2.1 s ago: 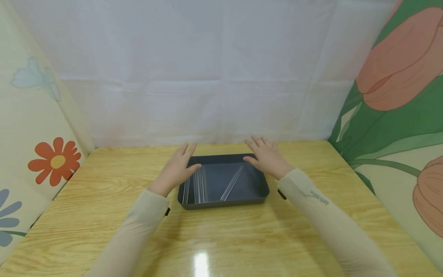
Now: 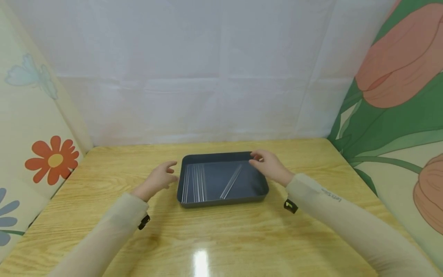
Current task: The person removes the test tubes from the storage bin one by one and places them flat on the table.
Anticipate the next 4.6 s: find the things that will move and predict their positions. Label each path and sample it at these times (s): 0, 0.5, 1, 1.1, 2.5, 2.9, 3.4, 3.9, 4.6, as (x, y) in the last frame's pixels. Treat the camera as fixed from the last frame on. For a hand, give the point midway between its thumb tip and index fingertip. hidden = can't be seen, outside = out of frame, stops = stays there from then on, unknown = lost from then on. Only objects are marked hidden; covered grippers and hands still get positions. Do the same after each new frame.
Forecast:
clear test tube: (231, 182) (231, 182) (231, 182) (231, 182) (231, 182) (231, 182) (228, 182) (233, 182) (238, 170)
right hand: (243, 158) (242, 160) (240, 163) (240, 163) (229, 171) (226, 172) (221, 175) (223, 177) (226, 167)

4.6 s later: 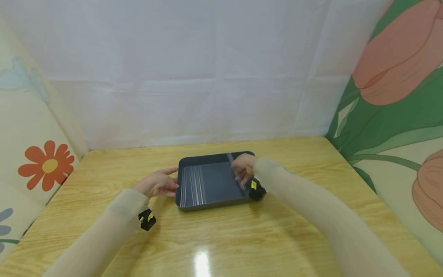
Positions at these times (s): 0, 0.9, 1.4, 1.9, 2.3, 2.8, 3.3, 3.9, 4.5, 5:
clear test tube: (236, 172) (241, 169) (245, 169) (247, 167) (248, 166) (253, 166) (257, 168) (263, 166) (268, 165) (272, 165)
right hand: (224, 168) (228, 159) (232, 158) (234, 158) (236, 156) (241, 157) (245, 159) (252, 157) (256, 157) (261, 157)

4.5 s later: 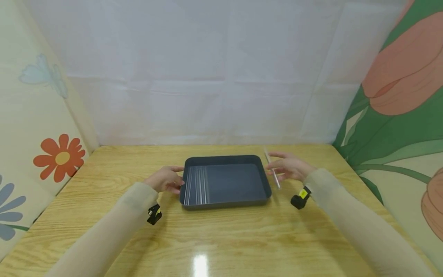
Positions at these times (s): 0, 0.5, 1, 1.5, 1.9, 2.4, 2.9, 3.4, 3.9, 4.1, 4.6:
clear test tube: (273, 168) (276, 169) (278, 169) (282, 171) (283, 174) (282, 176) (282, 178) (280, 179) (277, 180) stops
right hand: (261, 160) (266, 161) (269, 162) (272, 164) (273, 166) (272, 168) (273, 170) (270, 171) (268, 171) stops

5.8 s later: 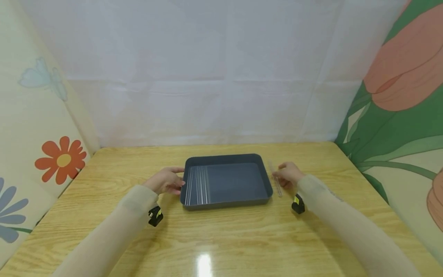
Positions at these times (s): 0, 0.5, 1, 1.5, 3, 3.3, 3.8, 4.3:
right hand: (269, 172) (271, 169) (271, 165) (267, 162) (259, 160) (256, 159) (250, 159) (246, 160)

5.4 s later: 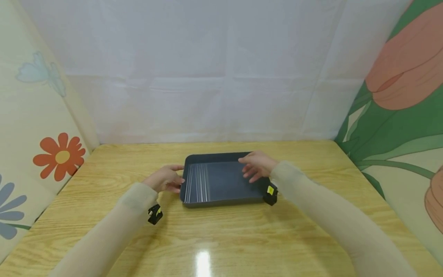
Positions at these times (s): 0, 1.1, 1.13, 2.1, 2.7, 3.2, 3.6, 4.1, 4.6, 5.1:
clear test tube: (207, 182) (207, 182) (207, 182) (207, 182) (207, 182) (207, 183) (208, 183) (208, 183) (216, 183) (215, 178)
right hand: (233, 161) (219, 164) (218, 164) (208, 172) (201, 176) (199, 175) (201, 177) (201, 177) (202, 178) (202, 174)

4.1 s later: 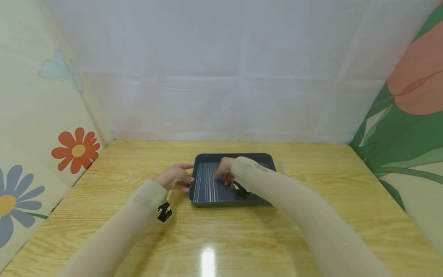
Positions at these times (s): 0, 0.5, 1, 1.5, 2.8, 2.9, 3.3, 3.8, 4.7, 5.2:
clear test tube: (217, 183) (224, 183) (224, 178) (224, 175) (232, 170) (233, 169) (239, 168) (246, 167) (260, 167) (264, 166)
right hand: (209, 177) (211, 178) (211, 174) (211, 166) (219, 157) (221, 156) (227, 154) (234, 153) (248, 153) (252, 152)

